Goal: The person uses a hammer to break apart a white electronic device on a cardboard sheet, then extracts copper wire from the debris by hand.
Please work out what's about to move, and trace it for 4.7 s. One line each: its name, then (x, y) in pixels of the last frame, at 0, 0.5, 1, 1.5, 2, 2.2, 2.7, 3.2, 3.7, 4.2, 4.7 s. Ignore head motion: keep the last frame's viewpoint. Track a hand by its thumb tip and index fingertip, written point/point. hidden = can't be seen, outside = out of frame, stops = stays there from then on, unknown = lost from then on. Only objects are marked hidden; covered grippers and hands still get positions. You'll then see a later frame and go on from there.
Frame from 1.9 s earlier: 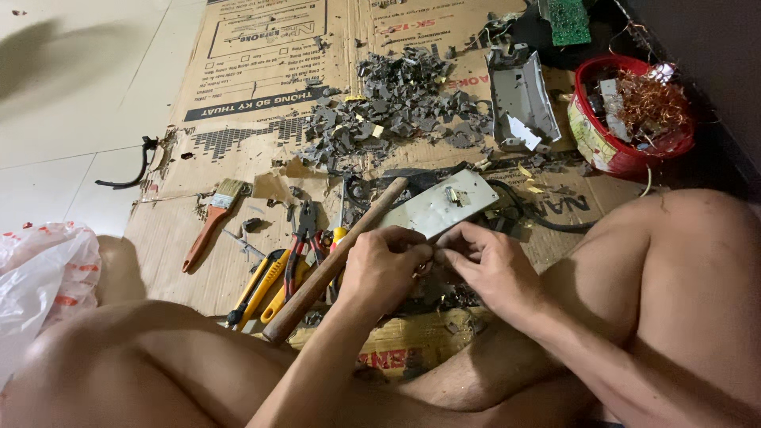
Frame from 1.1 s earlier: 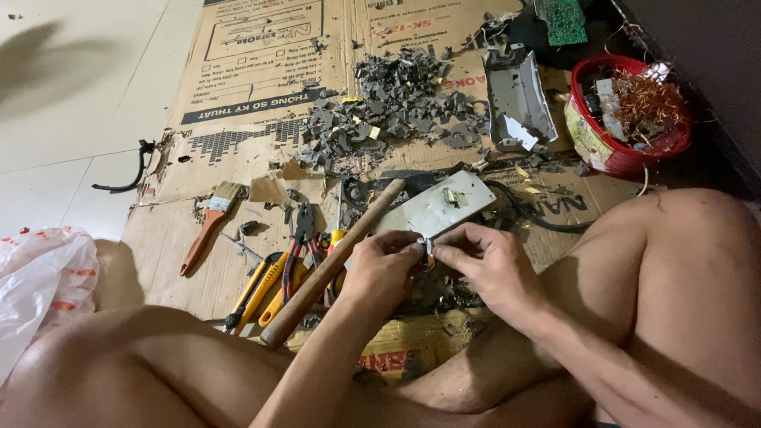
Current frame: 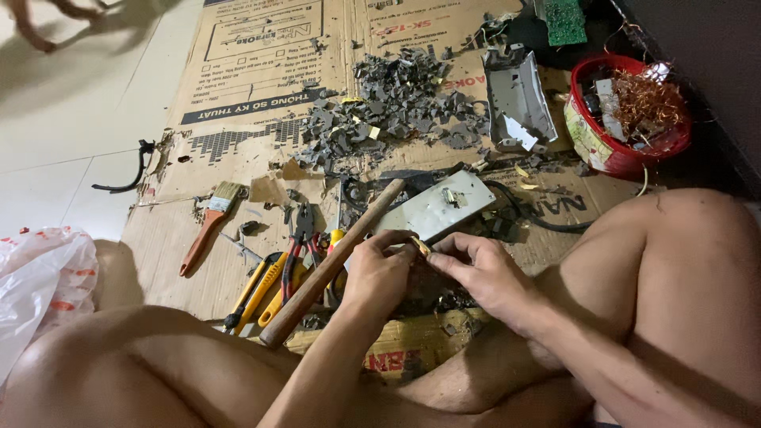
wooden-handled hammer: (345, 246) (347, 241) (392, 241) (388, 227) (379, 251) (379, 252) (358, 258) (376, 234) (399, 253) (391, 253) (344, 225)
small copper wire coil: (421, 247) (437, 208) (432, 210) (444, 206) (439, 216) (437, 220) (432, 231) (429, 213) stops
left hand: (413, 249)/(419, 239) (355, 258)/(345, 248) (374, 288)/(385, 296) (378, 282)/(384, 284) (385, 279)/(379, 300) (387, 284)/(377, 302) (366, 265)/(371, 293) (377, 269)/(383, 294) (395, 291)/(400, 305) (396, 298)/(384, 311) (351, 238)/(344, 235)
right hand: (430, 257)/(427, 261) (449, 212)/(450, 213) (437, 211)/(444, 217) (440, 214)/(444, 226) (432, 295)/(419, 312) (412, 369)/(417, 360) (422, 249)/(413, 222) (474, 219)/(471, 218) (484, 214)/(480, 210) (456, 226)/(454, 210) (433, 227)/(433, 216)

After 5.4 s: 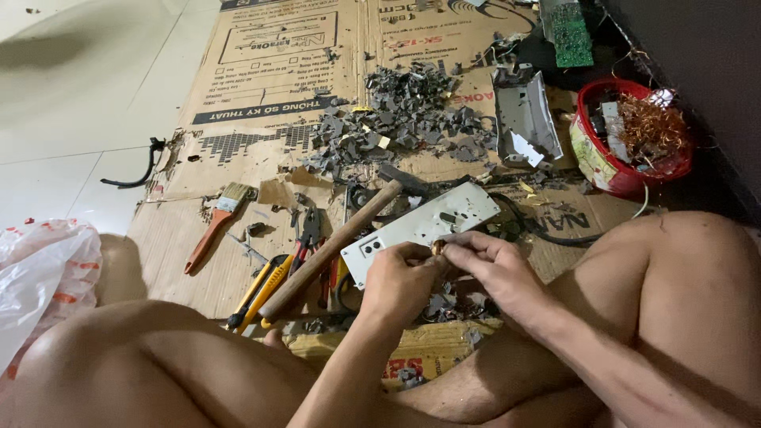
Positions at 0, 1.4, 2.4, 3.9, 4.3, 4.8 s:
small copper wire coil: (438, 248) (442, 252) (437, 257) (434, 278) (437, 283) (429, 274)
left hand: (446, 260)/(438, 257) (452, 266)/(448, 266) (448, 270)/(437, 260) (441, 291)/(438, 277) (436, 286)/(435, 282) (434, 287)/(431, 273)
right hand: (449, 249)/(441, 242) (449, 254)/(436, 238) (444, 253)/(439, 257) (435, 276)/(439, 284) (451, 272)/(444, 283) (441, 267)/(436, 268)

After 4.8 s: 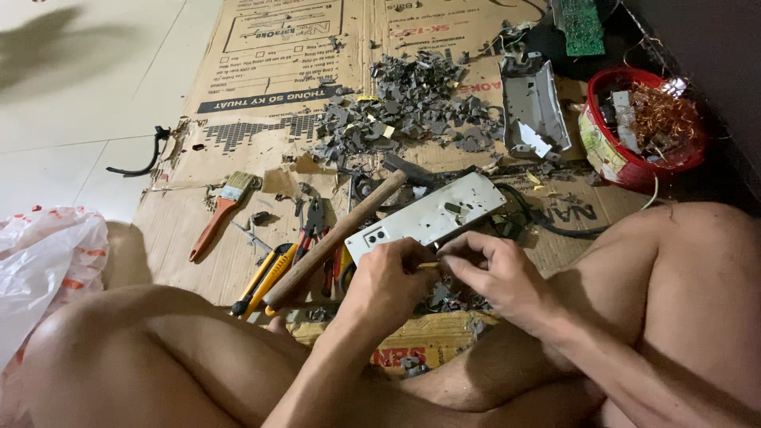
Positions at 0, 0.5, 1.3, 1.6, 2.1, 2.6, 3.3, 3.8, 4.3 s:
wooden-handled hammer: (345, 227) (345, 227) (345, 227) (345, 227) (345, 227) (333, 211) (409, 213) (396, 248) (380, 210)
small copper wire coil: (433, 264) (435, 268) (435, 257) (440, 258) (438, 218) (428, 205) stops
left hand: (438, 276)/(436, 262) (436, 280)/(437, 269) (439, 269)/(429, 262) (434, 259)/(435, 256) (362, 255)/(339, 228) (341, 250)/(329, 248) (412, 272)/(416, 314) (400, 300)/(407, 334) (395, 253)/(410, 303)
right hand: (446, 256)/(441, 258) (451, 271)/(442, 275) (442, 253)/(438, 265) (444, 250)/(438, 262) (439, 226)/(445, 220) (436, 215)/(435, 207) (440, 215)/(448, 203) (440, 210)/(453, 203) (439, 216)/(445, 208)

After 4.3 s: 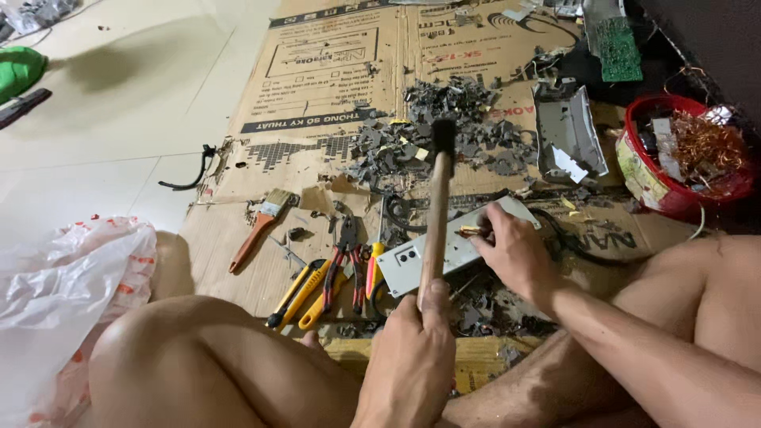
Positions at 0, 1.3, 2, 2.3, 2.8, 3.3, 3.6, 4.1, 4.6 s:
wooden-handled hammer: (435, 238) (455, 279) (464, 228) (403, 242) (392, 245) stops
small copper wire coil: (471, 231) (483, 227) (479, 287) (478, 284) (477, 280) (476, 275) (486, 277) (488, 280) (491, 282)
left hand: (436, 276)/(448, 325) (455, 325)/(446, 368) (457, 273)/(470, 315) (409, 261)/(385, 276) (440, 289)/(431, 283) (471, 282)/(476, 279) (485, 282)/(490, 288) (488, 288)/(481, 281) (492, 294)/(494, 294)
right hand: (472, 238)/(479, 230) (483, 227)/(494, 221) (485, 225)/(489, 228) (474, 300)/(464, 289) (480, 274)/(501, 281) (485, 283)/(477, 274) (495, 282)/(493, 270) (496, 288)/(492, 274) (500, 289)/(492, 279)

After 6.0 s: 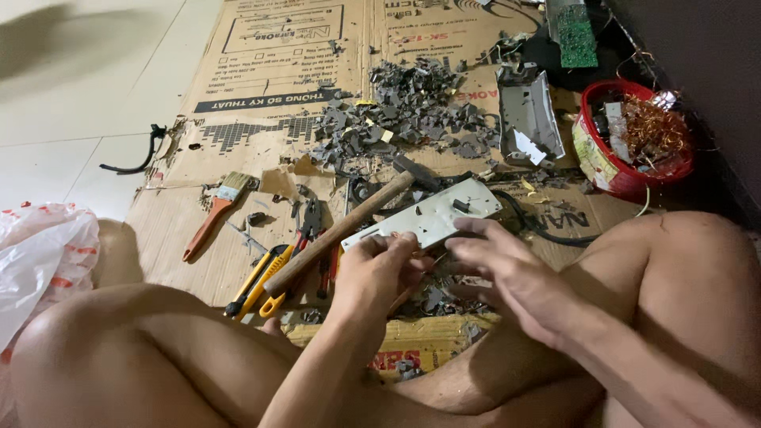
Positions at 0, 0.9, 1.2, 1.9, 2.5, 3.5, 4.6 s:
small copper wire coil: (413, 253) (428, 282) (387, 270) (413, 255) (384, 255) (369, 249) (417, 280)
left hand: (414, 232)/(411, 243) (435, 280)/(440, 294) (376, 261)/(392, 270) (419, 260)/(415, 269) (377, 246)/(378, 254) (358, 243)/(370, 240) (429, 285)/(431, 286)
right hand: (444, 236)/(468, 223) (476, 225)/(475, 229) (569, 195)/(559, 195) (426, 258)/(416, 269) (608, 152)/(612, 158) (593, 160)/(619, 173) (448, 223)/(417, 266)

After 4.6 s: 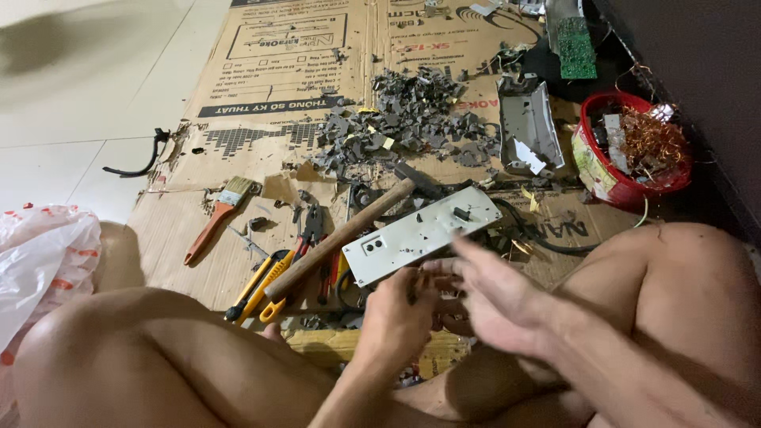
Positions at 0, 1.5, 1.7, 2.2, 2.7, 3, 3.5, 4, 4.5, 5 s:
small copper wire coil: (419, 287) (462, 267) (463, 281) (459, 276) (453, 289) (459, 275) (461, 270) (450, 261) (456, 252) (435, 261)
left hand: (430, 292)/(432, 292) (486, 268)/(461, 307) (465, 254)/(477, 277) (463, 247)/(462, 273) (451, 257)/(459, 283) (458, 266)/(473, 284) (448, 255)/(450, 273) (433, 236)/(435, 255) (437, 236)/(443, 252) (421, 228)/(425, 250)
right hand: (450, 231)/(418, 272) (473, 260)/(465, 253) (480, 260)/(472, 247) (451, 272)/(453, 273) (484, 257)/(473, 252) (467, 287)/(451, 262) (474, 269)/(471, 251) (478, 255)/(475, 242) (495, 262)/(475, 248) (493, 252)/(467, 253)

